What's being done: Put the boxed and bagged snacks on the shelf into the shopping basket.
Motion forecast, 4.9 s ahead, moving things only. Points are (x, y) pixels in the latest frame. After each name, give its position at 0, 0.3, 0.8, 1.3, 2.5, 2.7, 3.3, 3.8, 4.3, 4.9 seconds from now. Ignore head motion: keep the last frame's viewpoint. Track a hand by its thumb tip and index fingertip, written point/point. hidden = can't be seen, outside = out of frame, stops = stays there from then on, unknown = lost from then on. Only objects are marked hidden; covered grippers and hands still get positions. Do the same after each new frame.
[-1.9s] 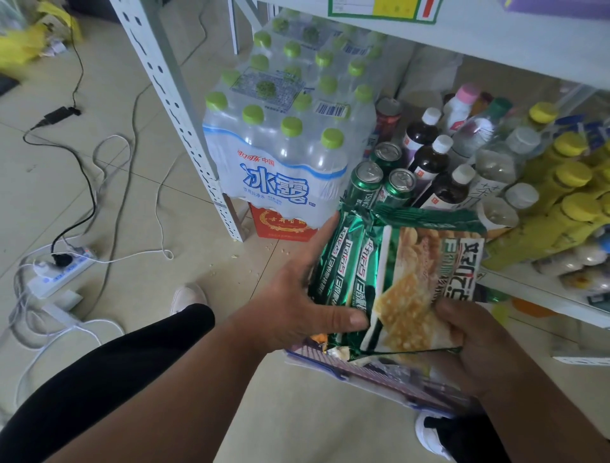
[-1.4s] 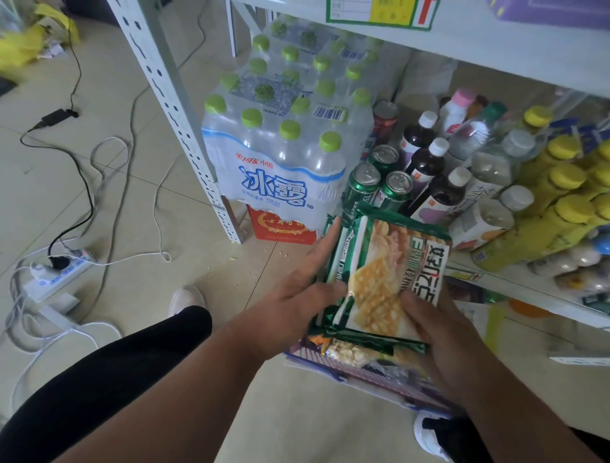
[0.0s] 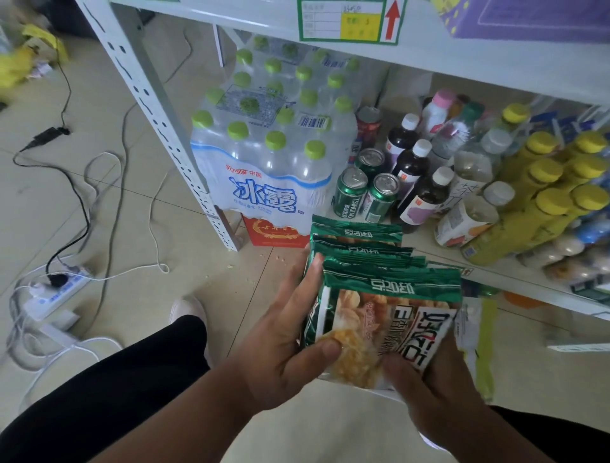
stack of green biscuit packs: (381, 307) (364, 307) (360, 305) (353, 305) (343, 245) (342, 204) outside outside outside outside
left hand: (339, 318)/(317, 256) (332, 314)/(312, 257) (337, 306)/(324, 263) (333, 312)/(324, 271) (292, 257)/(288, 233) (260, 202)/(274, 191) unknown
right hand: (384, 361)/(393, 317) (373, 352)/(377, 311) (375, 341)/(383, 293) (372, 340)/(384, 288) (381, 306)/(404, 221) (412, 261)/(448, 151) unknown

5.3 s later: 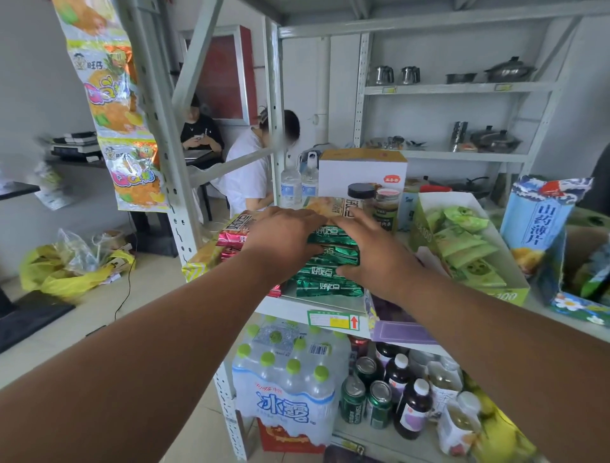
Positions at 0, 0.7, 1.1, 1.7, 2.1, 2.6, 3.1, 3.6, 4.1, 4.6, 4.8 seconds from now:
purple box of snack sticks: (405, 317) (416, 299) (403, 295) (416, 300) (428, 325) (429, 384) (396, 459) outside outside stops
left hand: (324, 244)/(326, 215) (402, 290)/(409, 262) (384, 298)/(377, 296) (399, 330)/(390, 336) (410, 359)/(385, 319) (418, 459)/(377, 370) outside/(340, 440) outside/(339, 441) outside/(337, 443) outside/(327, 445) outside/(330, 447)
right hand: (337, 270)/(330, 214) (394, 295)/(403, 274) (416, 293)/(413, 287) (413, 324)/(424, 313) (445, 340)/(445, 299) (438, 437)/(442, 381) outside/(425, 456) outside outside outside outside

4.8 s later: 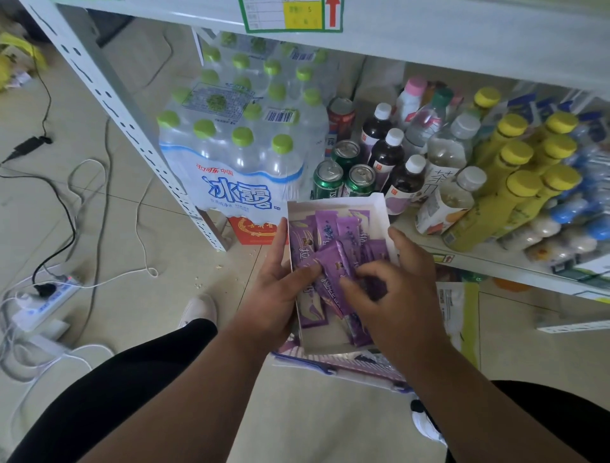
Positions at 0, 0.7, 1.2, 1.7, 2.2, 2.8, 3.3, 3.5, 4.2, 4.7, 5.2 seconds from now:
purple box of snack sticks: (341, 273) (340, 271) (346, 275) (340, 272) (341, 272) (345, 274) (340, 272) (337, 270) (352, 283) stops
right hand: (343, 280)/(358, 277) (362, 275)/(370, 270) (367, 277)/(385, 271) (340, 285)/(364, 268) (330, 291)/(356, 250) (343, 286)/(354, 241) (349, 289)/(355, 244) (360, 282)/(367, 236) (344, 287)/(366, 238) (363, 285)/(373, 235) (330, 284)/(364, 237)

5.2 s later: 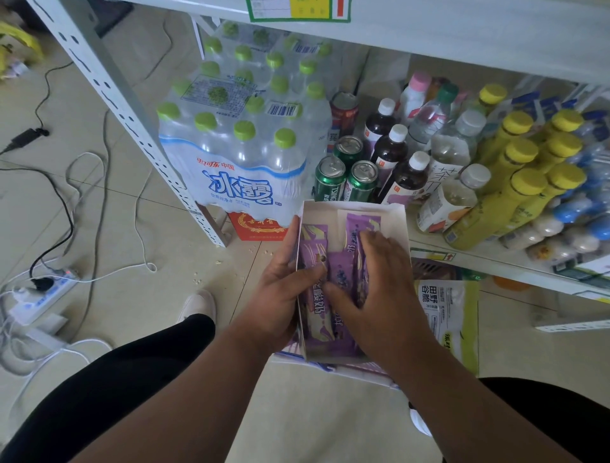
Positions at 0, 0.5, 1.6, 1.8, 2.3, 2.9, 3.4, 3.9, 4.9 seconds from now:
purple box of snack sticks: (354, 281) (351, 280) (356, 283) (355, 282) (344, 274) (349, 278) (343, 283) (343, 287) (344, 297)
left hand: (322, 273)/(307, 220) (319, 274)/(311, 221) (323, 279)/(313, 221) (321, 279)/(311, 222) (311, 267)/(313, 230) (331, 280)/(313, 222) (342, 287)/(318, 237) (331, 284)/(308, 221) (341, 298)/(324, 255)
right hand: (332, 281)/(367, 234) (344, 275)/(374, 227) (342, 286)/(361, 227) (341, 285)/(365, 225) (385, 263)/(400, 206) (350, 284)/(383, 224) (339, 289)/(376, 233) (344, 285)/(358, 239) (342, 297)/(365, 247)

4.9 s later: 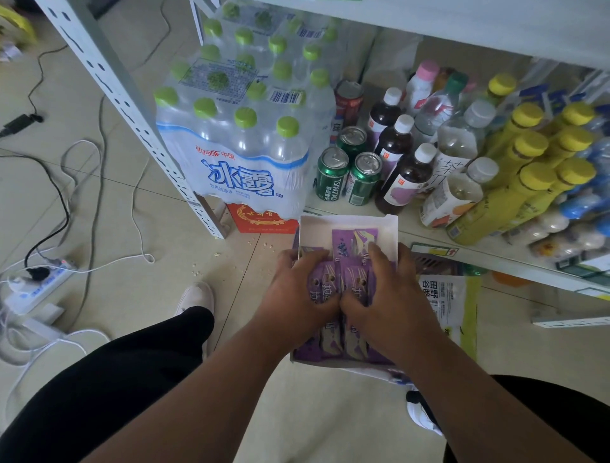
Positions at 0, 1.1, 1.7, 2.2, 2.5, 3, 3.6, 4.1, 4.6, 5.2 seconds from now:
purple box of snack sticks: (346, 291) (354, 298) (367, 300) (357, 300) (348, 293) (276, 283) (283, 286) (341, 276) (376, 273) (375, 307)
purple snack stick packet: (355, 263) (355, 263) (370, 257) (388, 232) (398, 255) (397, 289) hidden hidden hidden hidden
left hand: (343, 293)/(326, 248) (333, 296)/(337, 258) (354, 308)/(346, 258) (344, 302)/(329, 246) (327, 291)/(315, 238) (265, 287)/(248, 236) (272, 288)/(257, 239) (327, 283)/(313, 237) (350, 275)/(349, 243) (320, 287)/(298, 204)
right hand: (344, 291)/(368, 241) (365, 269)/(369, 266) (354, 259)/(369, 259) (398, 226)/(400, 226) (400, 240)/(412, 236) (402, 269)/(405, 263) (397, 270)/(394, 265) (382, 271)/(388, 238) (407, 273)/(423, 225) (388, 382)/(426, 256)

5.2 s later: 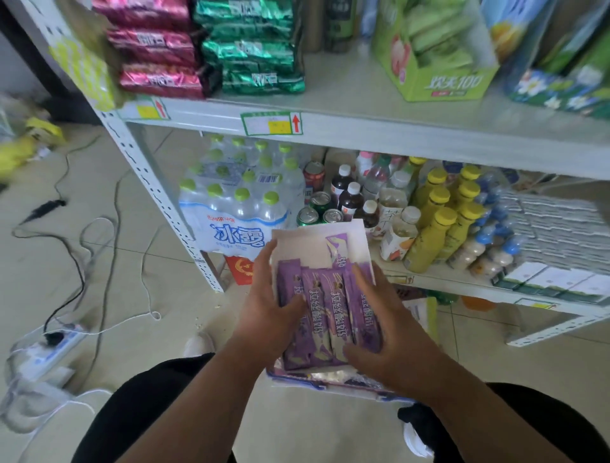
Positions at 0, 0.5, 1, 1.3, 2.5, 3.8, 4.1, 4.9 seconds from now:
purple box of snack sticks: (324, 296) (331, 235) (393, 56) (371, 53) (360, 55) (369, 52) stops
green box of snack pouches: (437, 43) (437, 43) (437, 43) (437, 43) (437, 43) (451, 70) (450, 78) (477, 76)
left hand: (296, 296)/(278, 244) (282, 233)/(279, 174) (338, 163)/(365, 57) (320, 122)/(322, 98) (316, 95)/(319, 90) (444, 108)/(445, 75) (473, 72)/(459, 42) (513, 88)/outside
right hand: (342, 350)/(353, 265) (345, 337)/(357, 219) (398, 171)/(435, 55) (384, 131)/(396, 74) (378, 103)/(388, 86) (473, 131)/(461, 102) (514, 79)/(523, 54) outside

